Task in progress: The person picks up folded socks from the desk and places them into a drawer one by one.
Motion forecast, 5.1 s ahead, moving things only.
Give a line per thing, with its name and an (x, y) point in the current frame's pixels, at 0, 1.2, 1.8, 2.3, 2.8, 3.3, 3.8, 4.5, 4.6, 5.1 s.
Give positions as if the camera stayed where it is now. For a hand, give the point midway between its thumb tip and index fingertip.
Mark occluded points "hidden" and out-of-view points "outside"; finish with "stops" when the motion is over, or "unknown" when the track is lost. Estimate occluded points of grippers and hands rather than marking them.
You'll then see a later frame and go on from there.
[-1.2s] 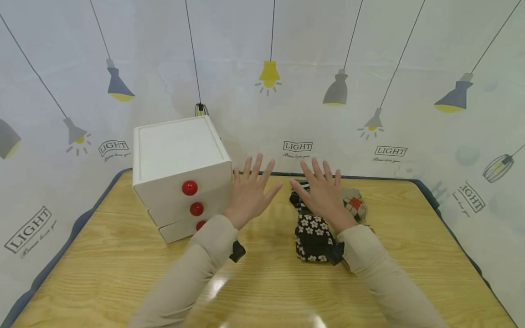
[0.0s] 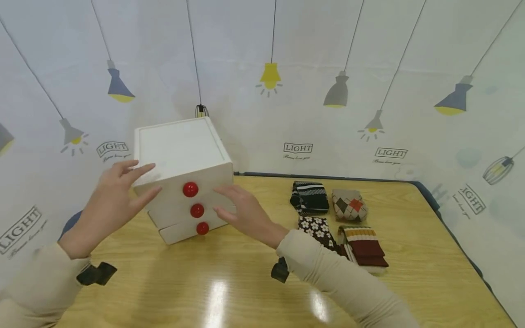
white drawer with red knob: (190, 188) (190, 190) (198, 224) (204, 243) (207, 249) stops
left hand: (164, 177) (152, 180) stops
right hand: (216, 196) (192, 193) (201, 228) (208, 248) (212, 255) (313, 222) (361, 227) (357, 232) (357, 233) (361, 235)

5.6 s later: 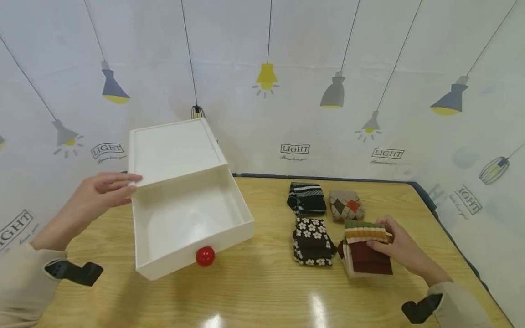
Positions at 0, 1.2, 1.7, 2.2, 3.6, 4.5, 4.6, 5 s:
maroon socks with mustard and cream stripes: (367, 250) (185, 200) (166, 224) (171, 223) (176, 222) stops
right hand: (365, 230) (193, 178) (175, 198) (178, 196) (335, 180) (315, 222) stops

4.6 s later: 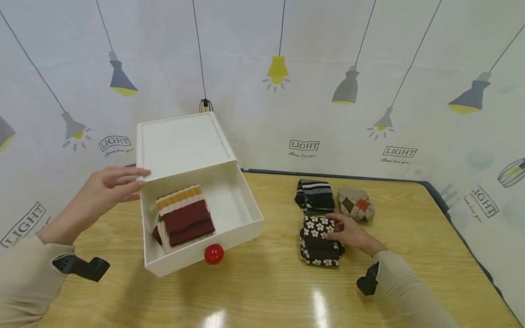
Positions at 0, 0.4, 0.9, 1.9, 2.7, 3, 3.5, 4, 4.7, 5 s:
dark socks with white flowers: (321, 241) (321, 241) (324, 244) (329, 220) (250, 174) (222, 178) (211, 201) (215, 205) (220, 205) (221, 203)
right hand: (322, 221) (322, 223) (328, 226) (333, 199) (261, 153) (232, 158) (220, 183) (221, 188) (215, 183) (217, 178)

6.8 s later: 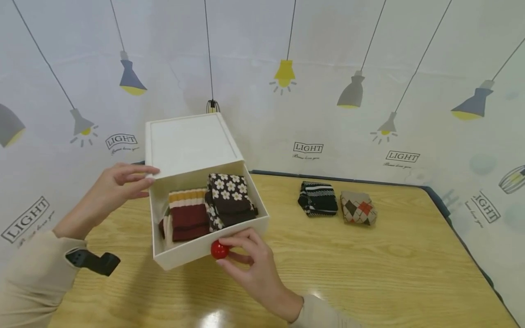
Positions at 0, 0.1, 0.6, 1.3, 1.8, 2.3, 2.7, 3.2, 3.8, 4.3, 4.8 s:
white drawer with red knob: (217, 245) (216, 241) (209, 216) (204, 191) (202, 184) stops
white drawer with red knob: hidden hidden hidden (204, 207) (204, 207) (204, 207) (205, 206) (207, 216) (217, 259) (222, 279) (224, 282)
right hand: (221, 247) (220, 243) (213, 217) (207, 193) (205, 185) (217, 200) (209, 205) (211, 216) (222, 259) (229, 280) (232, 284)

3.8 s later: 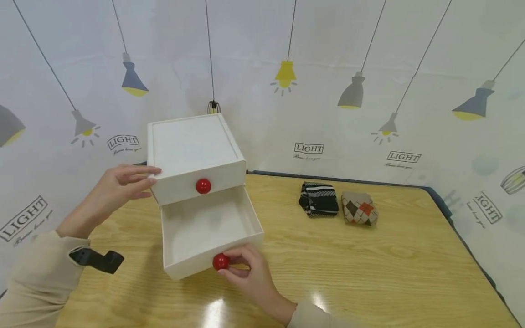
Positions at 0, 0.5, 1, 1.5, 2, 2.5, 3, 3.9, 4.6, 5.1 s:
white drawer with red knob: (218, 259) (223, 279) stops
beige argyle socks: (358, 209) (358, 209) (358, 209) (358, 209) (358, 209) (358, 209) (361, 208) (361, 210) (364, 211) (345, 200)
right hand: (223, 259) (230, 279) (233, 284) (237, 280) (333, 209) (364, 198) (364, 203) (362, 206) (367, 203) (351, 194)

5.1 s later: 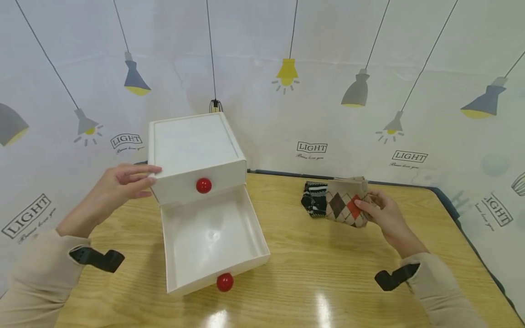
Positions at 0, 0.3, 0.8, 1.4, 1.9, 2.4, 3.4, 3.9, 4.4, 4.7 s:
beige argyle socks: (347, 201) (313, 201) (246, 221) (209, 229) stops
right hand: (354, 194) (320, 191) (256, 203) (221, 211) (220, 214) (223, 210) (233, 256) (228, 279) stops

